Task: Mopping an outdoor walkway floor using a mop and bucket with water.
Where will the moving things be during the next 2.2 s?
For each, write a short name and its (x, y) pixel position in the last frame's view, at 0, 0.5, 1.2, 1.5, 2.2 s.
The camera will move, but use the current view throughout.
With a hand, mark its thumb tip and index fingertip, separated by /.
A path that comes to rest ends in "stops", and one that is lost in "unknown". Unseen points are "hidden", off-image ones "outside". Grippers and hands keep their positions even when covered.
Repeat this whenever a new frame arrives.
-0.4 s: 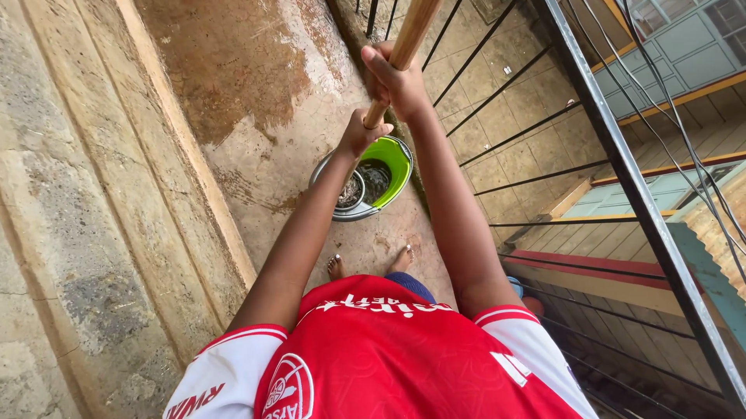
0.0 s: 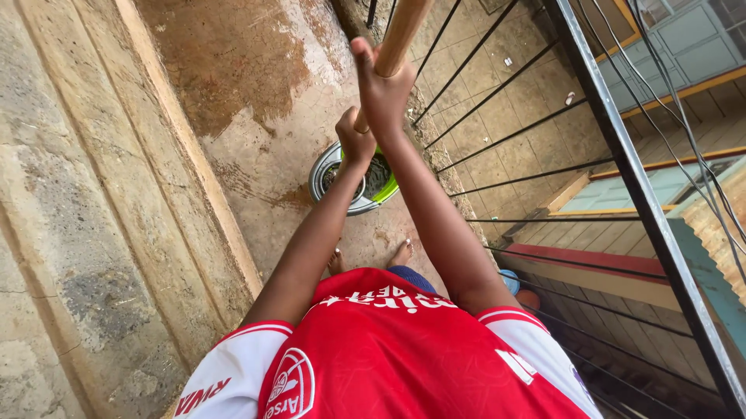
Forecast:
wooden-handled mop: (387, 68) (370, 72) (361, 88) (351, 77) (384, 67)
left hand: (375, 111)/(360, 127) (372, 124)/(371, 122) (367, 116)/(363, 114) (364, 111)/(360, 113) (382, 106)/(375, 104)
right hand: (365, 43)/(371, 71) (332, 67)/(357, 88) (331, 71)/(347, 101) (325, 59)/(343, 86) (354, 49)/(376, 66)

